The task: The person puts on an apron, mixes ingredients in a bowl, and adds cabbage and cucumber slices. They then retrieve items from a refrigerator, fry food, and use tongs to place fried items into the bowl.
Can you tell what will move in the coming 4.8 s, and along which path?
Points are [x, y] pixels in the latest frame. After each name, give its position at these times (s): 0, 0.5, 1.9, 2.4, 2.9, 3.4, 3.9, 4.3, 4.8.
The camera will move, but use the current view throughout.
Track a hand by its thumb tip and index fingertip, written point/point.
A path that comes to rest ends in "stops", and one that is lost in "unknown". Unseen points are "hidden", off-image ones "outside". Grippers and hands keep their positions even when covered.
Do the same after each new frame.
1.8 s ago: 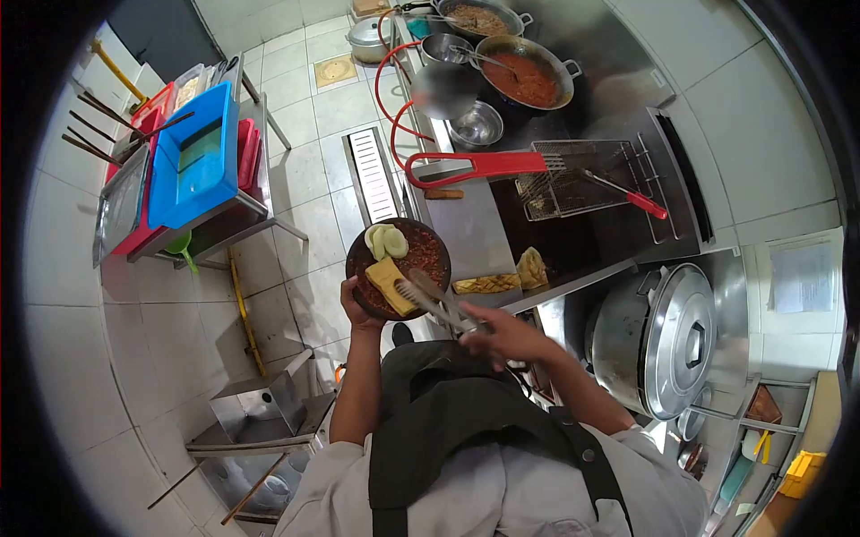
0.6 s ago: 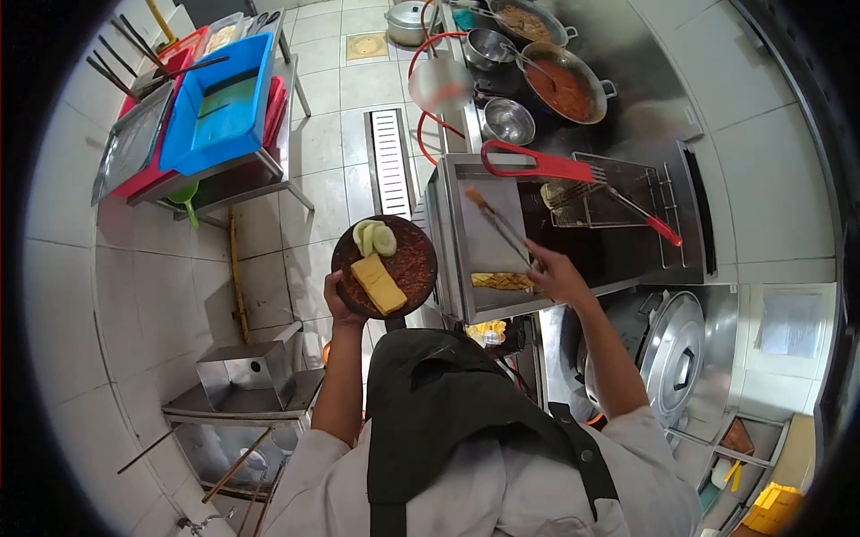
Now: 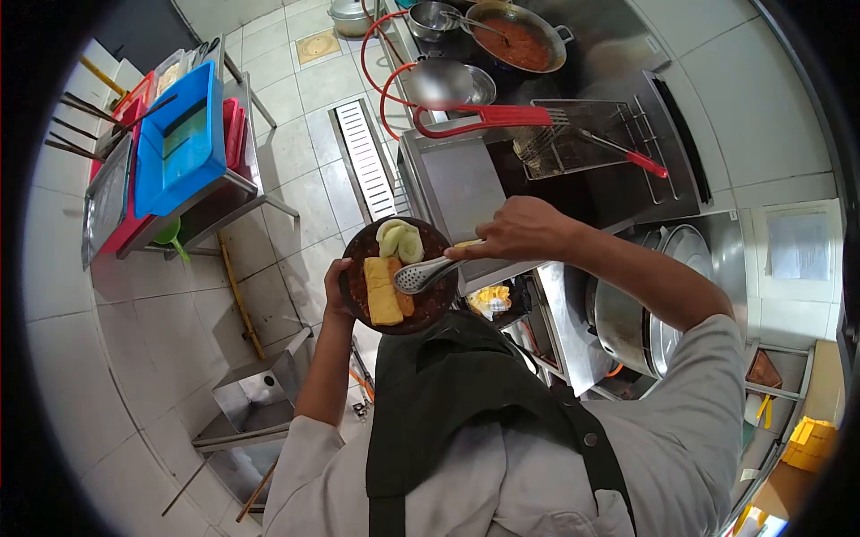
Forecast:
dark round bowl with sambal and cucumber: [398, 275] [379, 268] [382, 282] [387, 279] [388, 277] [390, 274] [390, 276] [391, 274] [400, 275]
steel tongs: [450, 260] [544, 235] [507, 233] [510, 232] [514, 236] [520, 241] [519, 244] [517, 245] [530, 251]
brown fried tempeh piece: [402, 290] [390, 273] [397, 283] [402, 281] [405, 278] [409, 276] [410, 277] [409, 276] [420, 278]
long fried eggplant slice: [487, 245] [487, 245] [476, 230] [476, 226] [471, 224] [475, 223] [476, 221] [473, 223] [483, 217]
left hand: [346, 259]/[371, 247] [324, 265]/[345, 249] [331, 286]/[348, 265] [336, 282]/[354, 264] [339, 280]/[356, 260] [341, 274]/[359, 256] [342, 278]/[360, 259] [344, 277]/[362, 257] [351, 275]/[371, 259]
right hand: [495, 243]/[450, 254] [574, 251]/[553, 227] [531, 251]/[511, 224] [530, 246]/[513, 227] [532, 251]/[509, 227] [535, 257]/[521, 231] [532, 255]/[519, 232] [533, 265]/[518, 237] [548, 279]/[535, 246]

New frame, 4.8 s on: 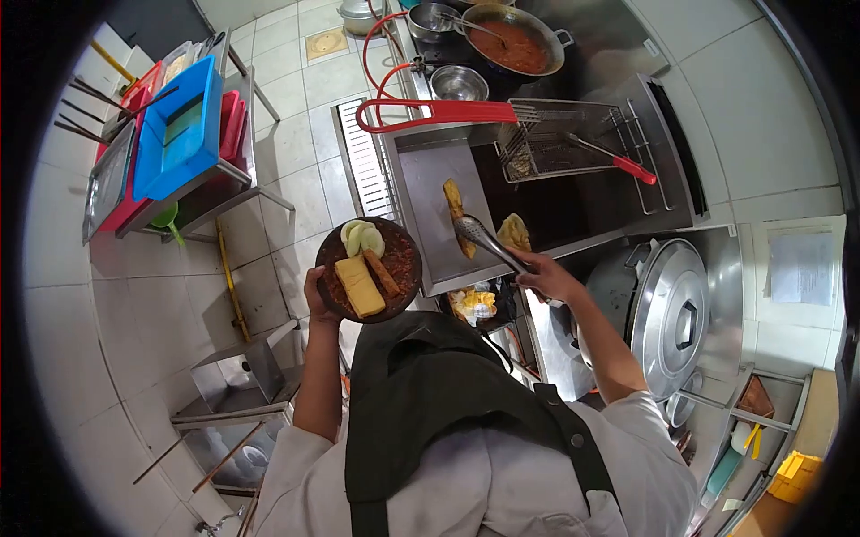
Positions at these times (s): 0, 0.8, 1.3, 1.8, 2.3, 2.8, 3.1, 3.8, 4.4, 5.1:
dark round bowl with sambal and cucumber: [368, 270] [401, 285] [391, 277] [392, 272] [390, 265] [388, 261] [379, 258] [392, 254] [388, 253] [385, 259]
steel tongs: [503, 254] [454, 282] [468, 267] [477, 271] [460, 291] [464, 284] [620, 194] hidden hidden hidden
yellow fried tofu block: [359, 286] [386, 298] [383, 293] [382, 288] [383, 281] [381, 280] [369, 277] [388, 274] [383, 273] [383, 299]
brown fried tempeh piece: [382, 273] [412, 292] [406, 282] [402, 283] [401, 277] [393, 273] [390, 264] [400, 248] hidden hidden
long fried eggplant slice: [458, 217] [441, 292] [429, 267] [428, 260] [425, 254] [426, 248] [413, 249] [428, 216] [427, 222] [426, 236]
left hand: [320, 266]/[341, 252] [354, 263]/[379, 254] [344, 269]/[366, 255] [343, 264]/[367, 246] [346, 264]/[366, 246] [342, 258]/[364, 240] [329, 255]/[353, 238] [344, 254]/[370, 234] [342, 252]/[367, 233] [336, 253]/[364, 235]
right hand: [520, 284]/[508, 249] [490, 268]/[485, 264] [512, 286]/[480, 257] [505, 283]/[476, 263] [474, 311]/[459, 296] [494, 307]/[482, 278] [644, 228]/[630, 199] [411, 256]/[416, 246] [403, 271]/[411, 258] [375, 276]/[377, 265]

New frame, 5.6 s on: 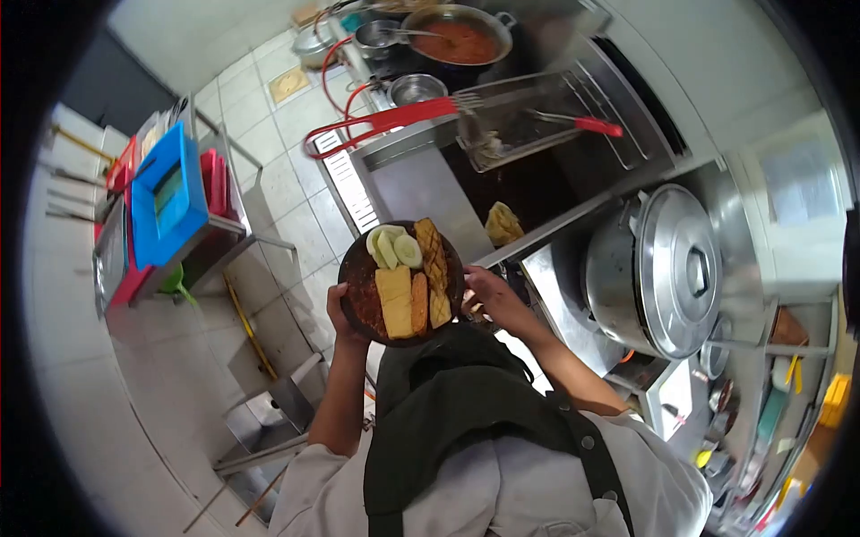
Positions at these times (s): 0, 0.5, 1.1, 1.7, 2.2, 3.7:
dark round bowl with sambal and cucumber: [400, 282] [559, 363] [632, 454] [677, 454] [692, 444] [692, 444]
yellow fried tofu block: [395, 301] [543, 375] [625, 458] [675, 453] hidden hidden
brown fried tempeh piece: [419, 303] [555, 385] [625, 466] [673, 461] hidden hidden
long fried eggplant slice: [434, 271] [575, 363] [635, 465] [677, 466] hidden hidden
left hand: [343, 284]/[366, 262] [505, 340]/[527, 329] [636, 429]/[639, 431] [622, 426]/[609, 425] [541, 441]/[530, 432] outside
right hand: [470, 278]/[458, 274] [593, 377]/[596, 348] [635, 479]/[632, 464] [675, 473]/[672, 466] [684, 452]/[685, 446] outside

